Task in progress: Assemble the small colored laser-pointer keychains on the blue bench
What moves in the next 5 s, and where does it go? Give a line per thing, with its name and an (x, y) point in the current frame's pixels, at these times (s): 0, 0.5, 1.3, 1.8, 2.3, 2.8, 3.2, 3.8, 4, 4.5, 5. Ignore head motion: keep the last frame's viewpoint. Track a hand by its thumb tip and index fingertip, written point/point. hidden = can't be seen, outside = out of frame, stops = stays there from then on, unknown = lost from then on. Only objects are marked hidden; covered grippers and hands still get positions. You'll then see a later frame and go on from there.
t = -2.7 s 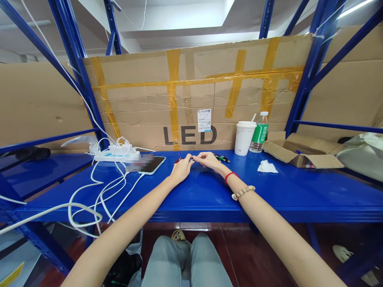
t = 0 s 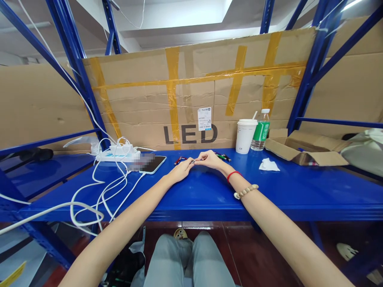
small dark laser-pointer keychain: (193, 162) (192, 162) (192, 159) (190, 154) (191, 155) (191, 157) (191, 159) stops
left hand: (195, 163)/(196, 165) (193, 164)/(193, 167) (194, 161)/(196, 160) (192, 157)/(193, 154) (192, 156)/(195, 155) (192, 158)/(195, 158) (193, 160)/(194, 160) (191, 160)/(194, 161) (192, 161)/(195, 163) stops
right hand: (194, 164)/(197, 163) (193, 163)/(196, 163) (192, 158)/(198, 162) (192, 154)/(192, 155) (194, 156)/(192, 155) (194, 158)/(194, 158) (194, 159)/(195, 160) (194, 160)/(195, 161) (194, 162)/(196, 162) (193, 164)/(199, 164) (190, 158)/(193, 161)

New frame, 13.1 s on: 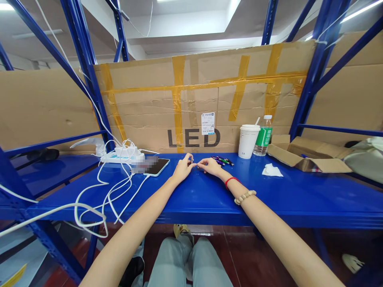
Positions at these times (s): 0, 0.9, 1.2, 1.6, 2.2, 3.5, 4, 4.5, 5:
small dark laser-pointer keychain: (190, 160) (191, 160) (190, 160) (190, 160) (193, 161) (193, 160) (192, 152) (205, 159) (207, 162)
left hand: (196, 164)/(194, 161) (196, 164)/(195, 161) (196, 164)/(195, 161) (196, 164)/(194, 161) (197, 164)/(196, 161) (195, 161)/(197, 161) (193, 152)/(196, 154) (207, 159)/(208, 163) (209, 164)/(213, 163)
right hand: (197, 165)/(197, 167) (196, 165)/(198, 167) (196, 165)/(197, 168) (197, 165)/(198, 168) (197, 155)/(195, 158) (194, 158)/(194, 159) (194, 150)/(192, 151) (207, 158)/(207, 159) (208, 161)/(212, 164)

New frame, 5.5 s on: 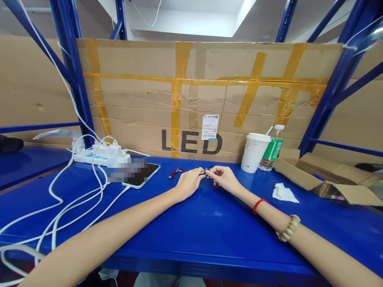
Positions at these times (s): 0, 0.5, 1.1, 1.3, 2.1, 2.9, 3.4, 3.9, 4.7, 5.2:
small dark laser-pointer keychain: (202, 173) (201, 173) (200, 173) (201, 173) (203, 172) (201, 171) (197, 169) (195, 167) (198, 172) (196, 169)
left hand: (204, 175)/(206, 174) (205, 173)/(203, 174) (204, 172)/(202, 174) (205, 172)/(202, 174) (206, 173)/(203, 175) (204, 171)/(203, 174) (205, 170)/(200, 172) (202, 167)/(198, 170) (207, 177)/(201, 174) (200, 169)/(200, 171)
right hand: (207, 171)/(210, 176) (211, 179)/(214, 181) (213, 176)/(218, 180) (211, 177)/(215, 180) (213, 175)/(213, 175) (214, 169)/(213, 166) (214, 166)/(211, 165) (206, 174)/(203, 168) (206, 173)/(201, 170) (204, 178)/(198, 172)

